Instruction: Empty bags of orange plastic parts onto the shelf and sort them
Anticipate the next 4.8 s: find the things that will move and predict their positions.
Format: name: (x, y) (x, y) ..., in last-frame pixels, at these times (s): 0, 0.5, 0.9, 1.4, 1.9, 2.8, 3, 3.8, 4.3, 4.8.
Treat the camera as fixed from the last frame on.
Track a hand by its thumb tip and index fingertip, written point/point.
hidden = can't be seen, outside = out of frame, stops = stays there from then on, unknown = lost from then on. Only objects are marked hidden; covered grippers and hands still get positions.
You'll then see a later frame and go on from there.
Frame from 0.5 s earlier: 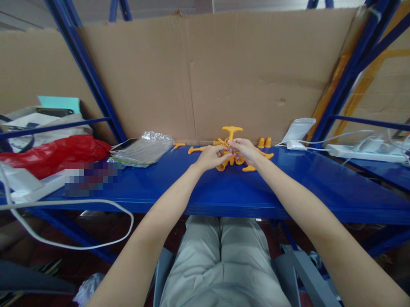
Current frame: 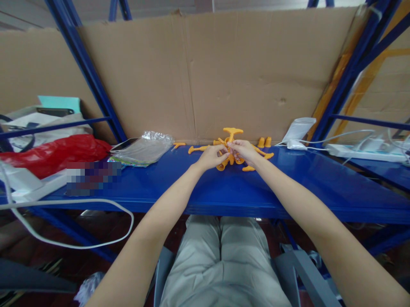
orange T-handle corkscrew: (232, 135) (231, 136) (223, 136) (221, 137) (222, 137) (177, 143) (177, 145) (176, 144) (176, 144) hidden
left hand: (228, 154)/(228, 155) (224, 150)/(225, 155) (218, 147)/(219, 151) (214, 145)/(217, 150) (214, 146)/(217, 150) (179, 144)/(180, 146) (177, 149)/(178, 152) (176, 147)/(175, 146) (178, 150)/(179, 150) (186, 145)/(188, 142)
right hand: (224, 141)/(231, 150) (225, 144)/(228, 149) (228, 145)/(227, 149) (230, 154)/(228, 159) stops

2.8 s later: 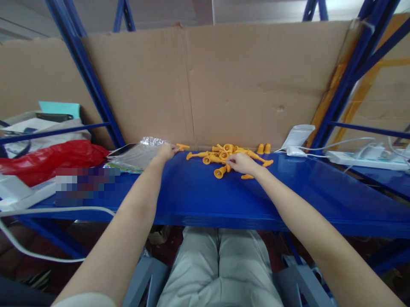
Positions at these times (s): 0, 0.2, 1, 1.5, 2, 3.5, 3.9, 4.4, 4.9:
left hand: (177, 150)/(178, 152) (176, 155)/(176, 158) (175, 152)/(173, 151) (177, 156)/(178, 156) (185, 151)/(187, 148) (216, 144)/(217, 144) (221, 148)/(223, 139) (212, 151)/(215, 141) (211, 150)/(213, 141)
right hand: (228, 162)/(228, 167) (228, 161)/(228, 167) (228, 162)/(229, 167) (229, 163)/(229, 168) (228, 163)/(228, 168) (228, 154)/(223, 140) (234, 152)/(230, 147) (231, 145)/(230, 145) (230, 147)/(230, 145)

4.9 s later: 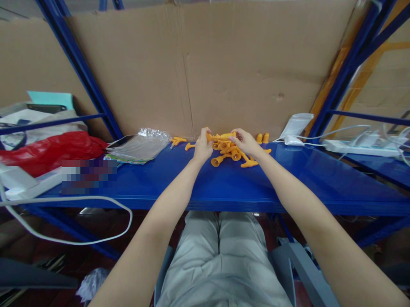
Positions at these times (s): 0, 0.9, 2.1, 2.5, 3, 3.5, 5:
orange plastic corkscrew sleeve: (229, 136) (233, 137) (231, 143) (230, 141) (231, 144) (228, 147) (225, 149)
orange T-handle corkscrew: (210, 136) (217, 139) (218, 136) (218, 137) (219, 142) (219, 144) (219, 145)
left hand: (210, 140)/(212, 131) (220, 144)/(219, 137) (215, 141)/(222, 134) (214, 142)/(221, 136) (216, 147)/(221, 141) (217, 148)/(221, 143) (213, 152)/(222, 146)
right hand: (229, 137)/(229, 135) (239, 128)/(236, 136) (231, 145)/(232, 145) (232, 142)/(232, 142) (231, 146)/(233, 145) (228, 148)/(230, 147) (226, 149)/(227, 150)

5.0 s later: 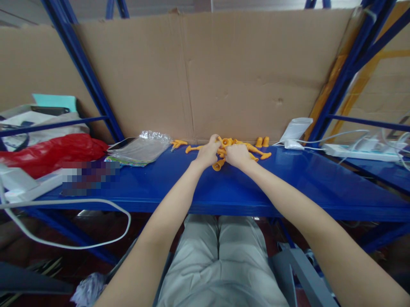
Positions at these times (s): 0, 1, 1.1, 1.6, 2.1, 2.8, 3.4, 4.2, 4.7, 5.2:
left hand: (213, 155)/(222, 149) (218, 148)/(224, 146) (218, 148)/(224, 147) (215, 159)/(220, 155) (219, 152)/(227, 140) (217, 149)/(225, 138) (214, 161)/(217, 150) (213, 149)/(221, 139) (214, 155)/(219, 145) (216, 154)/(216, 143)
right hand: (226, 152)/(227, 153) (227, 155)/(228, 153) (227, 154)/(228, 152) (228, 153)/(228, 155) (227, 160)/(228, 164) (227, 152)/(230, 151) (226, 156)/(227, 156) (225, 155)/(225, 156) (227, 154)/(229, 152) (224, 154)/(226, 151)

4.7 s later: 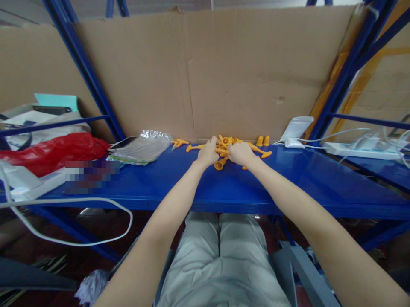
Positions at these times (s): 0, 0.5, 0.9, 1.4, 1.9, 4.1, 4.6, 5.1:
orange plastic corkscrew sleeve: (227, 152) (227, 152) (226, 152) (223, 151) (222, 151) hidden (264, 147) (262, 146)

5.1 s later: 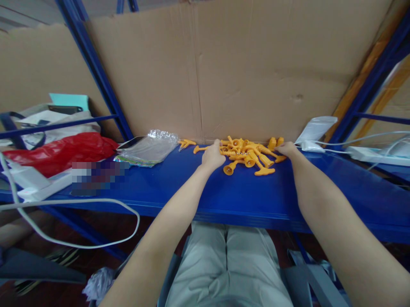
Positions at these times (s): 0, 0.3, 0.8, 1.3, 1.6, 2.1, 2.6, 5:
orange T-handle corkscrew: (224, 153) (224, 153) (230, 156) (243, 142) (250, 137) (248, 136) (241, 140) hidden
left hand: (218, 157)/(222, 147) (218, 156)/(222, 146) (227, 156)/(233, 145) (226, 150)/(230, 141) (244, 156)/(243, 158) (244, 155)/(242, 159) (235, 149)/(236, 155) unknown
right hand: (274, 149)/(274, 149) (275, 149)/(274, 151) (229, 157)/(240, 164) (235, 151)/(245, 154) (241, 139)/(248, 146) (239, 140)/(241, 147) (238, 153)/(238, 161) (235, 166)/(232, 163)

